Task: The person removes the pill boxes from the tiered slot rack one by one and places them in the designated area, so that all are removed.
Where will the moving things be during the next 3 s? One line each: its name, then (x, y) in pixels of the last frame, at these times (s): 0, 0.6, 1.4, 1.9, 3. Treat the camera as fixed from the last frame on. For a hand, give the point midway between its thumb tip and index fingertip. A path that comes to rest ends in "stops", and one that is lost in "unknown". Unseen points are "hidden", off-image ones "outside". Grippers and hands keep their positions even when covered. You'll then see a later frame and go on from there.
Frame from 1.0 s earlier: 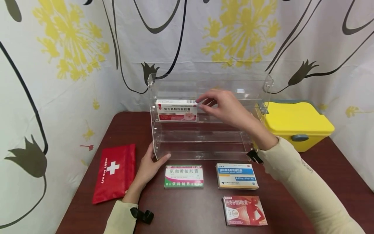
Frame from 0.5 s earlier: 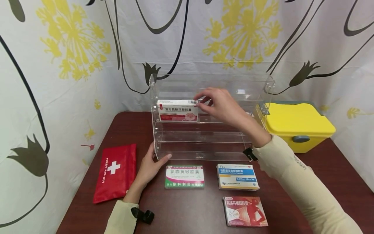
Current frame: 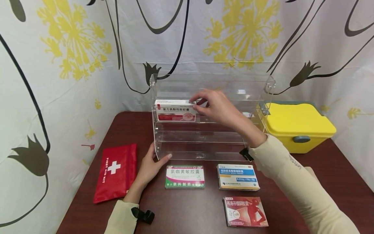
white and red medicine box: (175, 111) (176, 111) (179, 105) (181, 95) (186, 177)
right hand: (195, 105) (194, 104) (200, 98) (206, 88) (209, 163)

